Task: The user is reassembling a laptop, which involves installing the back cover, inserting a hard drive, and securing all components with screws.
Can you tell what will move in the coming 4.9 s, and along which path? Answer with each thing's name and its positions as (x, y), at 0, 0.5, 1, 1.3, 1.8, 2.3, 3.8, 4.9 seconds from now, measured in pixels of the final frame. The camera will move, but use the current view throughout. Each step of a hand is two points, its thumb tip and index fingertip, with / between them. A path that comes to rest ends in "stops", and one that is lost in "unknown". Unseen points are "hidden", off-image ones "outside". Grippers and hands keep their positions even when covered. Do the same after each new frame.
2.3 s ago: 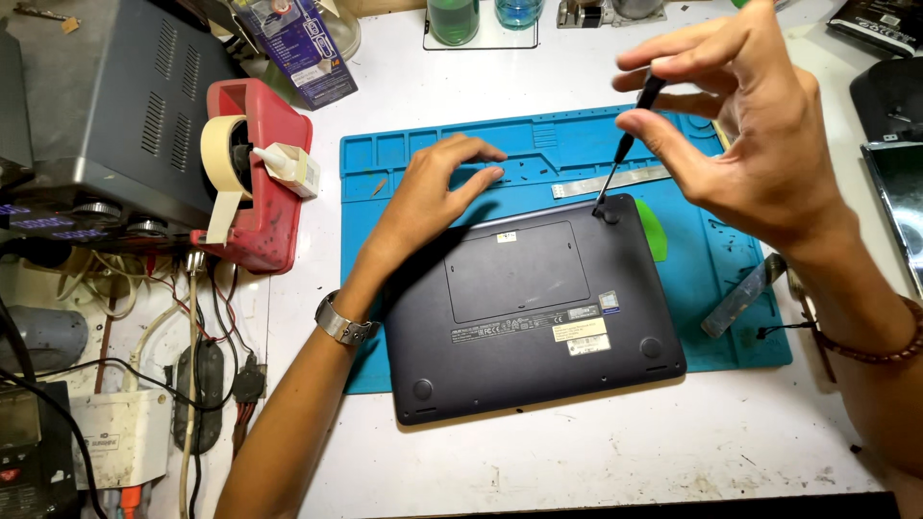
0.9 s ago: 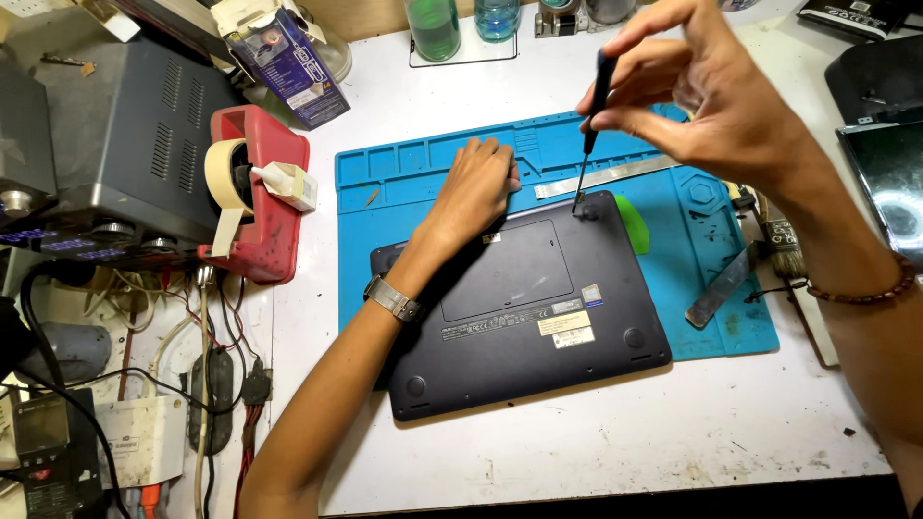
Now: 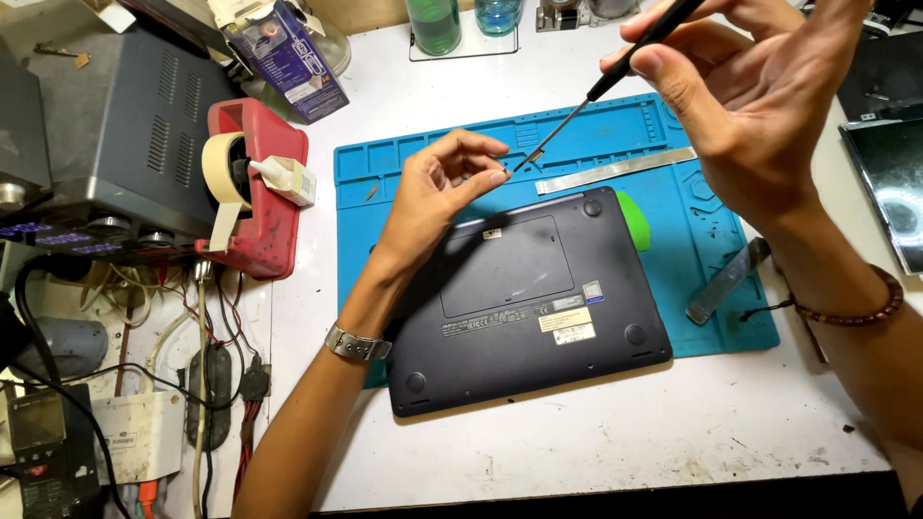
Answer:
black-handled precision screwdriver: (603, 87) (579, 99) (578, 109) (585, 129) (407, 176) (357, 206) (357, 191) (605, 364)
left hand: (506, 175)/(500, 156) (479, 183)/(486, 178) (470, 172)/(483, 179) (472, 174)/(481, 185) (366, 201)/(381, 201) (387, 240)/(399, 238) (383, 241)/(397, 235) (417, 256)/(415, 232)
right hand: (645, 53)/outside (636, 60)/(692, 30) (622, 78)/(699, 25) (605, 109)/(709, 55) (429, 162)/(447, 119) (367, 196)/(364, 157) (365, 178)/(376, 132) (615, 363)/(615, 336)

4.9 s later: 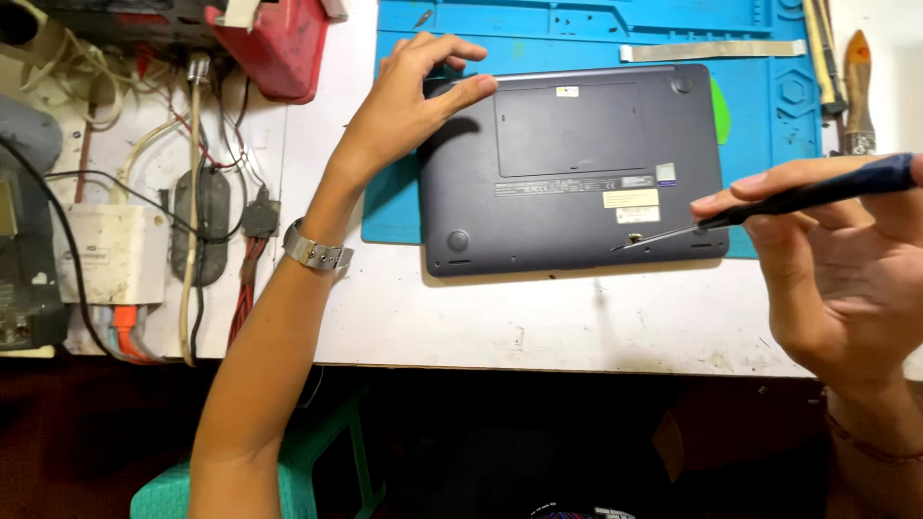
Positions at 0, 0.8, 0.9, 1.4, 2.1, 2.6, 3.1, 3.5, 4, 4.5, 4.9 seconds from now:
black-handled precision screwdriver: (743, 215) (784, 221) (789, 229) (785, 243) (796, 226) (842, 266) (857, 275) (897, 268) (911, 239) (905, 244) (887, 279)
left hand: (494, 88)/(489, 63) (496, 92)/(493, 70) (498, 89)/(495, 69) (495, 87)/(493, 65) (495, 83)/(491, 59) outside/(450, 1) (565, 2)/(557, 16) (615, 32)/(616, 22) (760, 120)/(751, 105) (763, 124)/(781, 74) (559, 26)/(568, 22)
right hand: (755, 214)/(771, 180) (804, 208)/(909, 167) (787, 219)/(895, 176) (821, 234)/(850, 214) (776, 259)/(918, 219) (911, 270)/(915, 247) outside outside outside outside outside

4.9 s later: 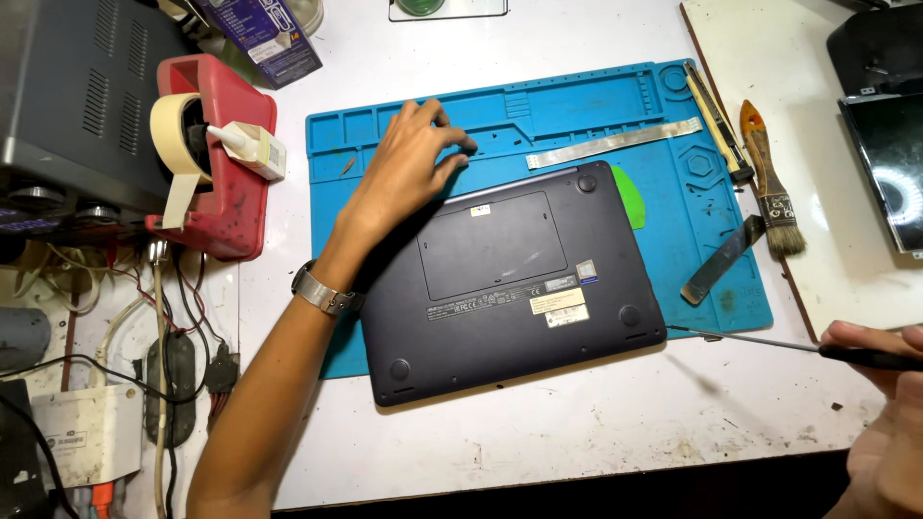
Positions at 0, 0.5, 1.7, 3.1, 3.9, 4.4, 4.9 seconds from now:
black-handled precision screwdriver: (825, 350) (800, 356) (764, 348) (757, 291) (665, 88) (653, 102) (639, 85)
left hand: (464, 154)/(473, 148) (482, 162)/(482, 154) (471, 154)/(471, 135) (600, 254)/(591, 257) (461, 130)/(467, 120) (457, 138)/(466, 138) (470, 149)/(480, 141)
right hand: (916, 362)/(893, 324) (859, 354)/(839, 336) (816, 344)/(860, 342) (876, 303)/(858, 289) (691, 57)/outside (666, 37)/(736, 8) (675, 32)/(714, 9)

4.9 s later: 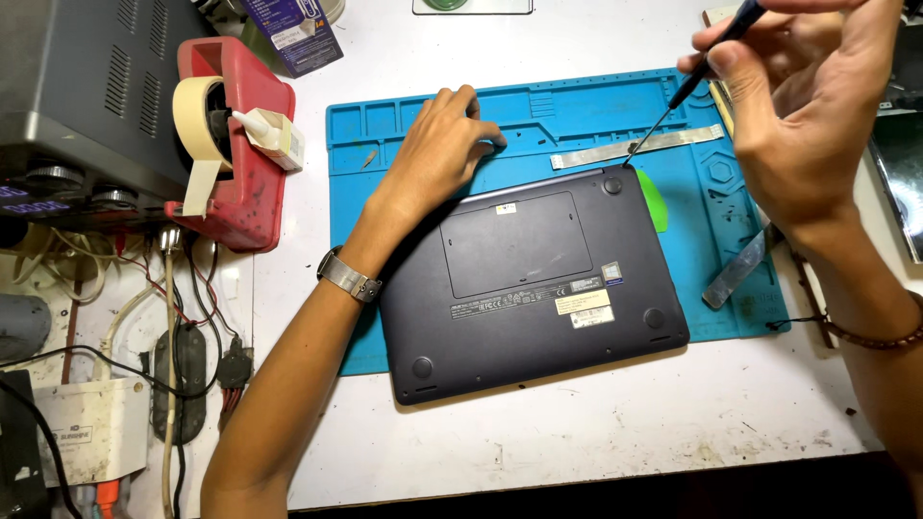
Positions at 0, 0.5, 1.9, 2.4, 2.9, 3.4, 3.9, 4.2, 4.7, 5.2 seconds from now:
black-handled precision screwdriver: (688, 87) (692, 88) (654, 93) (606, 107) (549, 124) (480, 143) (467, 128) (423, 131) (309, 178) (300, 171)
left hand: (494, 146)/(504, 139) (492, 154)/(501, 153) (352, 178)/(353, 173) (364, 200)/(367, 201) (430, 231)/(433, 220) (397, 220)/(401, 203) (386, 220)/(390, 200) (355, 210)/(352, 174) (279, 170)/(348, 168) (276, 174)/(354, 170)
right hand: (727, 36)/(774, 13) (701, 39)/outside (665, 64)/(692, 16) unknown

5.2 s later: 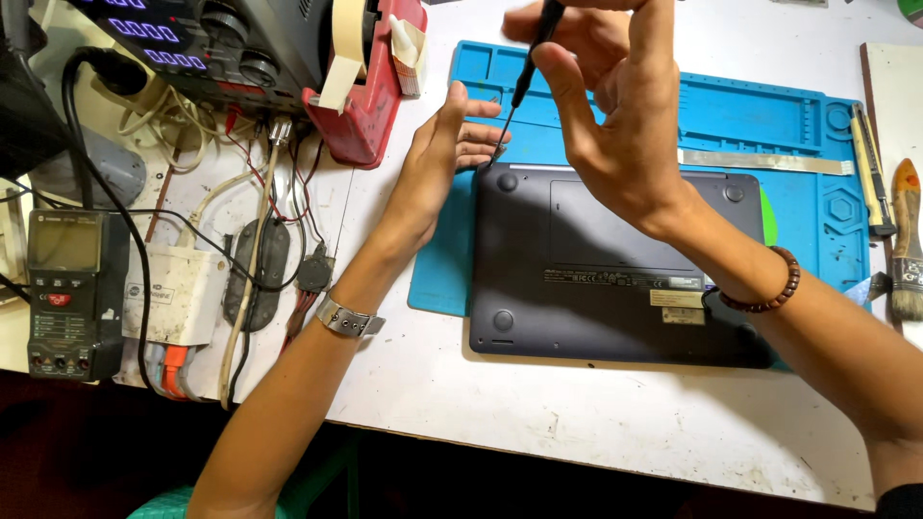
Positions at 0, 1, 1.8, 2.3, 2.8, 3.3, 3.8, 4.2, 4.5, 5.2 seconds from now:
black-handled precision screwdriver: (524, 82) (526, 69) (529, 81) (726, 35) (765, 42) (721, 39) (677, 65) (691, 78) (663, 163) (526, 356)
left hand: (453, 87)/(502, 109) (459, 86)/(504, 113) (467, 92)/(509, 117) (479, 101)/(517, 123) (531, 137)/(538, 158) (550, 164)/(545, 157) (554, 159)/(554, 157) (543, 152)/(549, 152) (531, 124)/(549, 114) (480, 114)/(520, 132)
right hand: (523, 60)/(571, 15) (522, 38)/outside (535, 45)/outside outside (796, 1)/outside outside (749, 22)/outside (776, 33)/(891, 32) (731, 117)/(848, 57) (513, 376)/(533, 347)

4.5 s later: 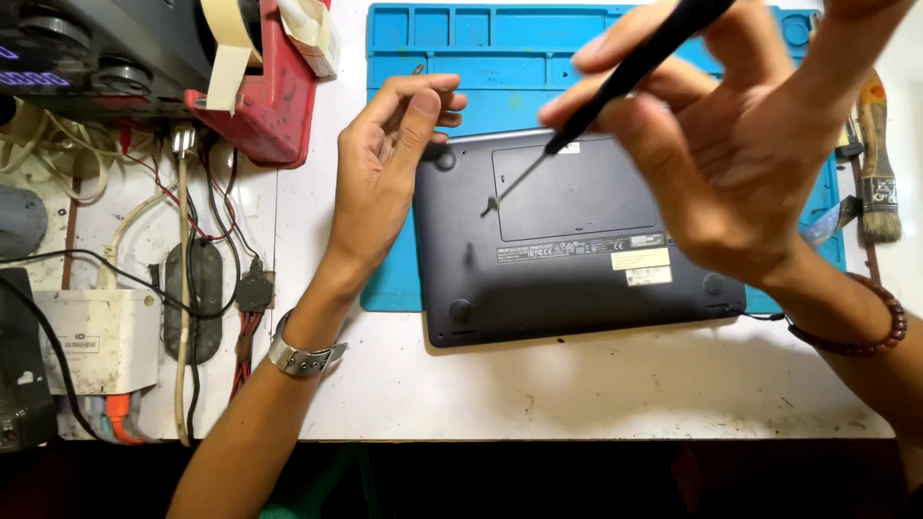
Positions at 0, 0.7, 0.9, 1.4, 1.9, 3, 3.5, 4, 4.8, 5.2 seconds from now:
black-handled precision screwdriver: (574, 127) (455, 370) (426, 412) (433, 353) (465, 376) outside hidden hidden (457, 330) (461, 342)
left hand: (432, 97)/(458, 80) (377, 93)/(437, 104) (386, 83)/(441, 99) (406, 87)/(449, 106) (406, 92)/(449, 109) (424, 101)/(457, 119) (444, 115)/(463, 124) (503, 165)/(493, 133) (469, 144)/(459, 152) (470, 144)/(461, 153)
right hand: (646, 59)/outside (451, 388)/(452, 365) (459, 437)/(452, 439) (435, 407)/(461, 370) (438, 427)/(506, 376) outside/(803, 3) unknown

